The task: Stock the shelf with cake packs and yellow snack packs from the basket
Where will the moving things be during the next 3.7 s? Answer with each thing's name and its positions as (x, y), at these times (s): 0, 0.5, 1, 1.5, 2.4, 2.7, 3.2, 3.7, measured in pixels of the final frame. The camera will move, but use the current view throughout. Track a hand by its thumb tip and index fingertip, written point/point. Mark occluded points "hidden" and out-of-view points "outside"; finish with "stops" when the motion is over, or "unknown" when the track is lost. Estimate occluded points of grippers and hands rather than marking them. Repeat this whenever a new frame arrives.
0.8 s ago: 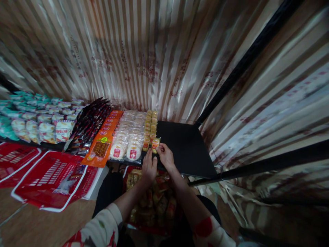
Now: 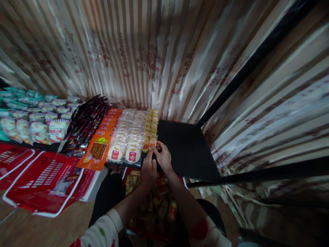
small yellow cake pack: hidden hidden hidden (160, 183) (161, 175) (155, 158) (153, 149) (153, 148)
left hand: (154, 160)/(153, 150) (155, 173)/(158, 166) (162, 197)/(158, 191) (157, 192)/(156, 192) (159, 185)/(157, 181) (149, 177)/(149, 169) (149, 167)/(148, 157) (148, 166)/(148, 156)
right hand: (155, 147)/(155, 143) (165, 161)/(165, 156) (170, 189)/(168, 185) (168, 189)/(166, 186) (163, 181)/(164, 173) (156, 160)/(158, 154) (149, 152)/(151, 146) (150, 153)/(150, 151)

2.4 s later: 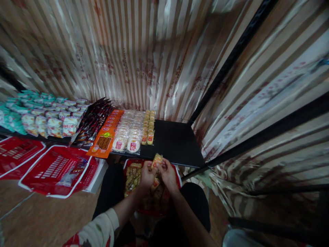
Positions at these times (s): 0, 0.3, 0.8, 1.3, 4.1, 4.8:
small yellow cake pack: (157, 161) (152, 148) (151, 141) stops
small yellow cake pack: hidden hidden hidden hidden (155, 173) (158, 163)
left hand: (155, 168)/(154, 165) (147, 161)/(148, 155) (147, 154)/(147, 147) (146, 153)/(146, 146) (154, 175)/(153, 173) (156, 169)/(155, 164)
right hand: (158, 163)/(159, 159) (153, 148)/(155, 145) (147, 143)/(149, 139) (148, 143)/(148, 143) unknown

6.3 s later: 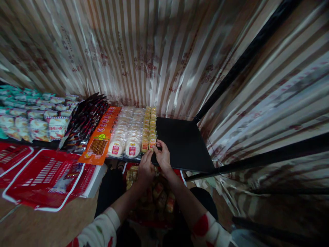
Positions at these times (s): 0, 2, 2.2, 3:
small yellow cake pack: hidden (159, 190) (162, 192) (160, 165)
left hand: (150, 164)/(153, 152) (156, 193)/(155, 189) (155, 194)/(157, 187) (153, 172)/(154, 163)
right hand: (154, 146)/(156, 141) (165, 185)/(161, 180) (165, 185)/(163, 183) (161, 163)/(160, 158)

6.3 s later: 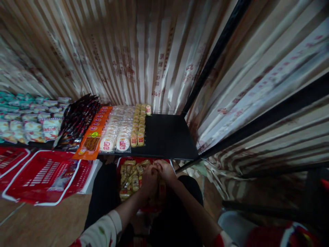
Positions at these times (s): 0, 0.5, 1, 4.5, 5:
right hand: (159, 165)/(154, 164) (159, 167)/(157, 165) (160, 171)/(157, 168) (153, 166)/(148, 164) (156, 182)/(153, 184)

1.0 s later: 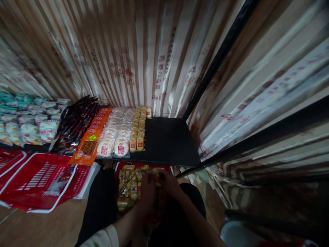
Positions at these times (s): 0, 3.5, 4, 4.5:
right hand: (160, 179)/(157, 174) (152, 174)/(147, 171) (156, 190)/(153, 192) (150, 189)/(147, 184)

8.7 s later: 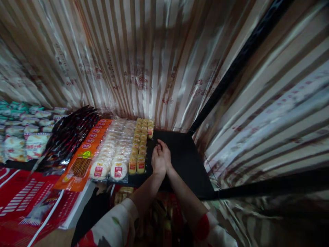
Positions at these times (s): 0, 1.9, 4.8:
left hand: (159, 151)/(159, 148) (143, 203)/(143, 199) (155, 142)/(154, 136)
right hand: (159, 147)/(157, 141) (152, 207)/(147, 198) (152, 139)/(153, 136)

